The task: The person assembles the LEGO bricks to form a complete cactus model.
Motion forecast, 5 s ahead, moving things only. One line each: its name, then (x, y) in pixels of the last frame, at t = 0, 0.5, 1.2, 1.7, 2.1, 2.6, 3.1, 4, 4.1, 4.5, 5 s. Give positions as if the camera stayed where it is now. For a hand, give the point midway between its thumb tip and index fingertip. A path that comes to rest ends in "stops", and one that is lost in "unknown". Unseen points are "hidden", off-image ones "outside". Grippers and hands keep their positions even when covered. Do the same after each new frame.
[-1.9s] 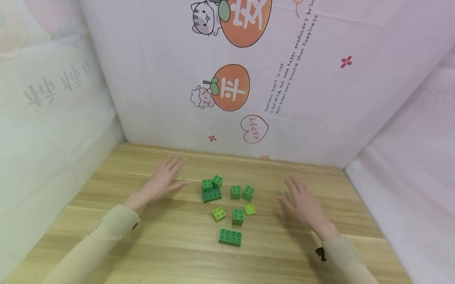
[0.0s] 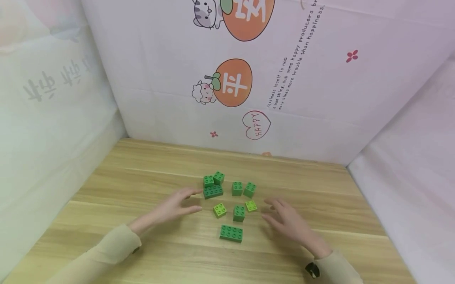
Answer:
green 2x4 brick: (232, 234) (232, 234) (232, 234) (232, 234) (232, 234) (232, 234) (231, 233) (237, 236) (239, 236) (242, 238) (243, 238)
left hand: (208, 199) (212, 204) (219, 211) (224, 214) (226, 214) (233, 215) (236, 213) (241, 210) (242, 209) (245, 207) (246, 208)
right hand: (270, 208) (266, 212) (261, 221) (255, 226) (252, 229) (248, 233) (246, 233) (252, 237) (254, 238) stops

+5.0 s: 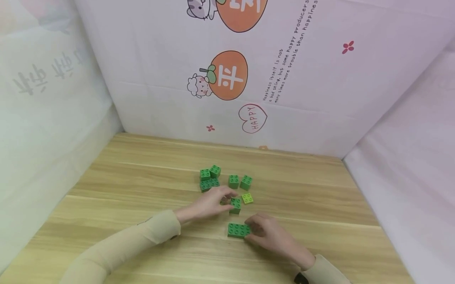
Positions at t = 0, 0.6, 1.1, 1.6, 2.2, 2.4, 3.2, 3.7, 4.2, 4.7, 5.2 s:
green 2x4 brick: (239, 231) (239, 231) (240, 232) (240, 232) (241, 230) (242, 228) (242, 224) (237, 222) (232, 221) (228, 219) (225, 218)
green 2x2 brick: (235, 206) (235, 206) (233, 208) (229, 213) (226, 216) (226, 216) (226, 218) (221, 221) (218, 222) (217, 224) (218, 226)
left hand: (242, 202) (242, 202) (240, 204) (236, 209) (234, 213) (233, 213) (233, 216) (228, 220) (226, 220) stops
right hand: (251, 231) (250, 233) (251, 233) (252, 234) (254, 231) (255, 229) (255, 225) (250, 223) (244, 221) (240, 220) (238, 219)

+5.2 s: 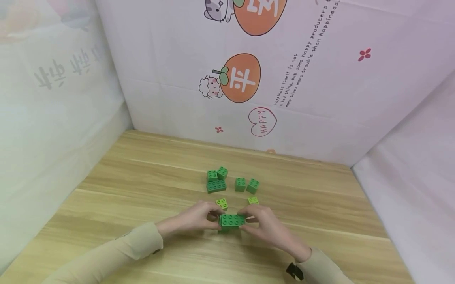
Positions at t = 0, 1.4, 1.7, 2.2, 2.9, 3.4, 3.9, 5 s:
right hand: (245, 222) (243, 221) (242, 221) (241, 220) (241, 221) (241, 221) (241, 221) (241, 207)

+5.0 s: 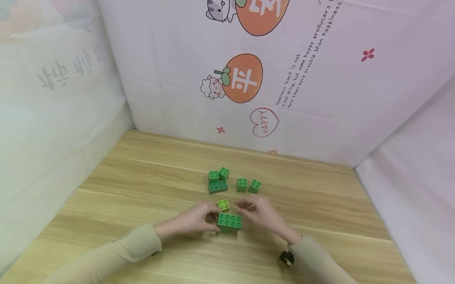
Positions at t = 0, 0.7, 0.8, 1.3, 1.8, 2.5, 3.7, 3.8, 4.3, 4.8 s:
lime 2x2 brick: (224, 205) (224, 205) (224, 205) (223, 205) (225, 206) (232, 205) (235, 203) (233, 204) (228, 210) (226, 211)
right hand: (243, 208) (236, 204) (235, 204) (232, 204) (233, 205) (242, 205) (244, 205) (243, 206) (238, 211) (235, 212)

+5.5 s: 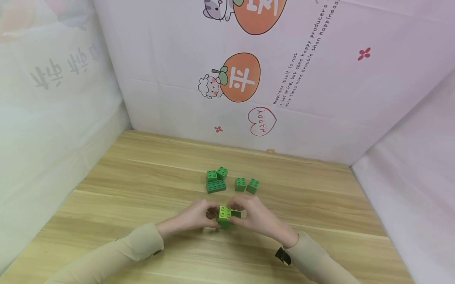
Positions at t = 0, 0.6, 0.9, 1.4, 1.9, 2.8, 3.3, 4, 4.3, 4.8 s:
left hand: (228, 222) (228, 222) (229, 222) (228, 222) (228, 222) (227, 222) (227, 222) (222, 207) (216, 195) (214, 187)

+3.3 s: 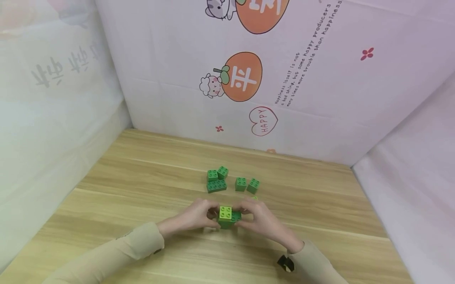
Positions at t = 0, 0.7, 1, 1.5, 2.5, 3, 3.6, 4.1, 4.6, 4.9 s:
dark green 2x4 brick: (217, 185) (217, 185) (217, 185) (217, 185) (218, 185) (215, 189) (214, 194) stops
left hand: (228, 222) (222, 207) (217, 195) (214, 186) (217, 190) (215, 191) stops

